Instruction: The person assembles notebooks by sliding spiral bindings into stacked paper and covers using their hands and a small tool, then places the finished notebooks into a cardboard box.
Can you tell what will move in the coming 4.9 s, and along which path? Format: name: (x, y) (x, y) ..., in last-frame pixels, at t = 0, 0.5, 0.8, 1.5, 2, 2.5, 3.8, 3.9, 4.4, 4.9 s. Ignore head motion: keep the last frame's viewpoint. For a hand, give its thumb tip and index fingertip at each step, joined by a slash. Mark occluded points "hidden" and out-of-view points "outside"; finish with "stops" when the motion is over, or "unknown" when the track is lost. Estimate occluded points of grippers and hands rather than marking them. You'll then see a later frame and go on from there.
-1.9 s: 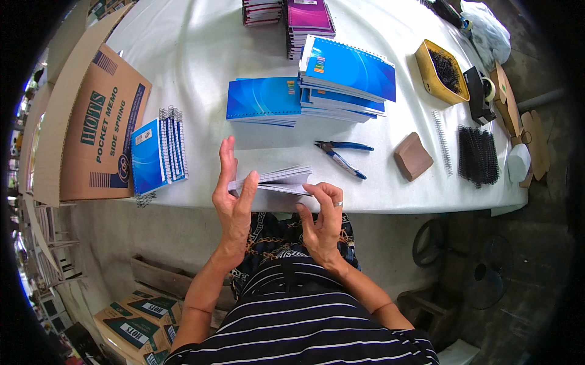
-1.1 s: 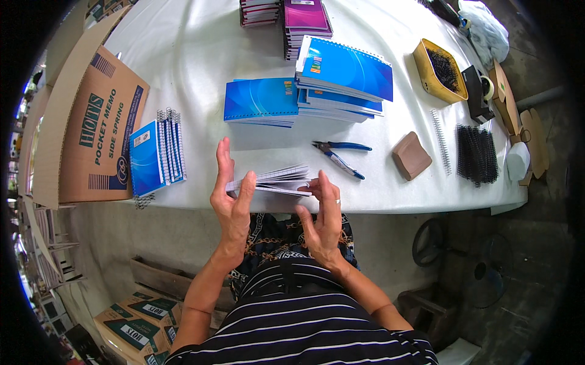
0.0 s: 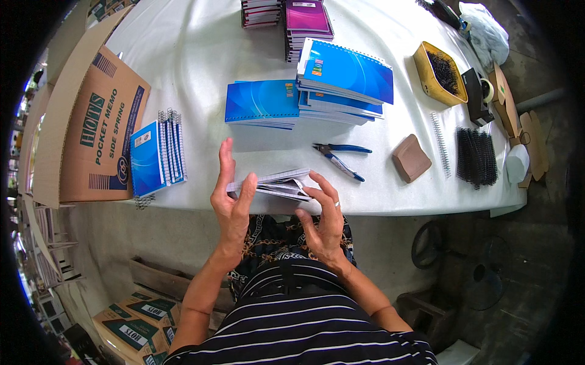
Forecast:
blue pocket notebook: (272, 177) (273, 174) (273, 174) (272, 177) (272, 176) (272, 177) (274, 171) (274, 171) (267, 168) (267, 154)
left hand: (255, 176)/(225, 142) (256, 173)/(228, 139) (255, 173)/(226, 140) (255, 175)/(226, 141) (255, 174)/(226, 140) (256, 174)/(228, 140) (258, 188)/(237, 138) (261, 195)/(246, 142) (258, 200)/(261, 159) (252, 167)/(259, 139)
right hand: (297, 211)/(304, 189) (295, 215)/(304, 186) (294, 217)/(304, 187) (293, 216)/(304, 190) (293, 217)/(304, 190) (297, 215)/(306, 190) (295, 197)/(294, 186) (293, 197)/(294, 184) (298, 195)/(297, 184) (299, 186)/(297, 176)

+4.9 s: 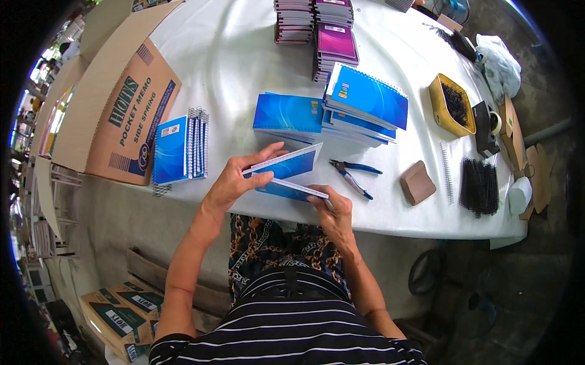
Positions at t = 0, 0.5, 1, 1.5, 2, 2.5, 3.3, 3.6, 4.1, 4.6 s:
blue pocket notebook: (292, 191) (323, 183) (314, 191) (308, 193) (292, 192) (291, 192) (291, 191) (291, 190) (288, 187) (285, 194)
blue pocket notebook: (286, 163) (270, 105) (280, 109) stops
black spiral coil: (447, 172) (447, 172) (447, 172) (447, 172) (442, 161) (440, 166) (364, 193) (363, 192) (358, 193) (346, 215)
left hand: (273, 172)/(281, 149) (263, 87)/(267, 70) (289, 192)/(245, 128) (320, 207)/(302, 145) (313, 196)/(328, 164) (311, 194)/(324, 164) (316, 194)/(328, 165) (319, 191)/(329, 161) (317, 193)/(329, 165) (310, 208)/(331, 189)
right hand: (311, 197)/(310, 188) (345, 192)/(347, 185) (329, 197)/(327, 186) (307, 198)/(312, 188) (439, 150)/(445, 149) (418, 154)/(417, 142) (340, 193)/(335, 186) (340, 191)/(340, 176) (337, 195)/(337, 186) (402, 202)/(410, 177)

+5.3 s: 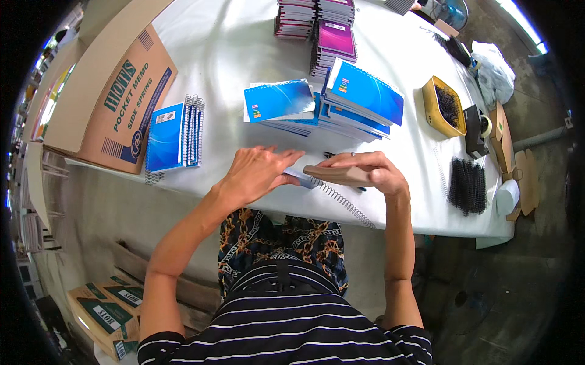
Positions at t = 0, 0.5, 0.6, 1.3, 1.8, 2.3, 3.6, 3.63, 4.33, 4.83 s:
blue pocket notebook: (283, 172) (282, 172) (283, 171) (294, 171) (302, 172) (303, 177) (299, 149) (299, 149) (228, 137) (166, 138)
black spiral coil: (341, 198) (342, 189) (333, 193) (331, 185) (327, 175) (311, 177) (304, 149) (303, 149) (234, 143) (184, 134)
brown rubbing pad: (340, 174) (333, 176) (332, 171) (326, 161) (326, 161) (311, 160) (401, 163) stops
blue-handled pliers: (351, 167) (351, 167) (351, 167) (351, 167) hidden hidden (315, 197) (315, 197) (349, 163) (347, 167)
left hand: (295, 186)/(301, 152) (293, 185)/(295, 160) (294, 184)/(296, 158) (291, 175)/(293, 122) (288, 175)/(289, 125) (287, 175)/(283, 122) (295, 171)/(293, 137) (295, 171)/(293, 137) (233, 163)/(222, 123) (208, 158)/(186, 115)
right hand: (349, 185)/(323, 169) (343, 179)/(324, 168) (343, 181)/(322, 167) (342, 167)/(319, 155) (328, 170)/(311, 157) (318, 167)/(302, 154) (309, 208)/(316, 179) (308, 208)/(315, 178) (346, 170)/(347, 160) (283, 138)/(278, 118)

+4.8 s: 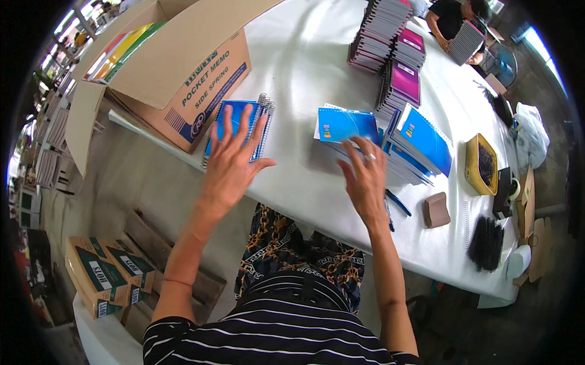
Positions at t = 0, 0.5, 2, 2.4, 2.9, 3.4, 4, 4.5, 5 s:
blue pocket notebook: (347, 126) (331, 165) (346, 200) (347, 208) (348, 197) (344, 204) stops
black spiral coil: (466, 222) (466, 222) (466, 222) (466, 222) (466, 222) (470, 227) (417, 222) (409, 225) (411, 230)
left hand: (271, 160)/(264, 114) (307, 150)/(318, 150) (324, 199)/(323, 140) (338, 207)/(329, 147) (345, 203)/(353, 151) (356, 217)/(377, 195) (362, 216)/(382, 194) (362, 215)/(384, 193) (368, 214)/(389, 200)
right hand: (344, 162)/(345, 143) (318, 189)/(313, 174) (361, 214)/(368, 200) (350, 219)/(367, 208) (343, 205)/(356, 195) (463, 206)/(469, 202) (388, 221)/(389, 206) (380, 225)/(385, 209) (373, 221)/(381, 211)

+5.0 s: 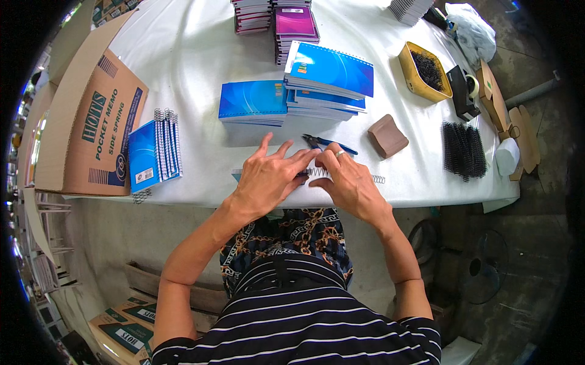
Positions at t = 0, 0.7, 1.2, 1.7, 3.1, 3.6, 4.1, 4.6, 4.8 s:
blue pocket notebook: (271, 175) (272, 184) (270, 183) (273, 176) (285, 174) (278, 170) (264, 150) (254, 153) (183, 133)
black spiral coil: (346, 175) (338, 193) (318, 194) (322, 183) (285, 174) (271, 162) (270, 151) (259, 157) (182, 141)
brown rubbing pad: (388, 136) (319, 175) (319, 175) (306, 169) (281, 158) (334, 155) (383, 154) stops
blue-handled pliers: (327, 146) (327, 146) (327, 146) (327, 146) (327, 146) (327, 146) (282, 198) (281, 192) (320, 151)
left hand: (305, 174)/(319, 150) (285, 190)/(294, 145) (283, 188)/(294, 141) (278, 181)/(288, 133) (277, 180)/(258, 126) (263, 175)/(271, 153) (273, 175)/(260, 142) (261, 178)/(249, 142) (193, 165)/(169, 132)
right hand: (313, 178)/(318, 165) (332, 183)/(313, 168) (330, 183)/(307, 168) (316, 172)/(301, 164) (291, 157)/(286, 154) (361, 150)/(362, 133) (287, 206)/(285, 181) (294, 192)/(287, 188) (325, 158)/(326, 141)

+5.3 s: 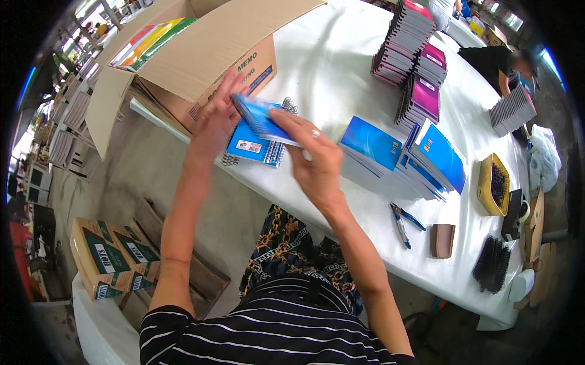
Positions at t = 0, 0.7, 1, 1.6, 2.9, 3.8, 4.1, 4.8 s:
blue pocket notebook: (265, 120) (254, 131) (250, 127) stops
blue pocket notebook: (371, 142) (367, 141) (365, 144) (369, 139) (366, 139) (380, 146) (367, 212) (356, 213)
black spiral coil: (295, 140) (271, 134) stops
left hand: (217, 99)/(237, 73) (245, 127)/(240, 98) (284, 146)/(292, 117) (311, 169)/(323, 146) (325, 180)/(338, 162) (375, 185)/(377, 146) (351, 218)/(370, 199) (347, 218)/(336, 161)
right hand: (272, 149)/(268, 121) (364, 162)/(366, 143) (364, 167)/(363, 147) (365, 153)/(366, 142) (363, 156)/(362, 144) (391, 155)/(405, 133) (383, 226)/(407, 196) (353, 221)/(366, 215)

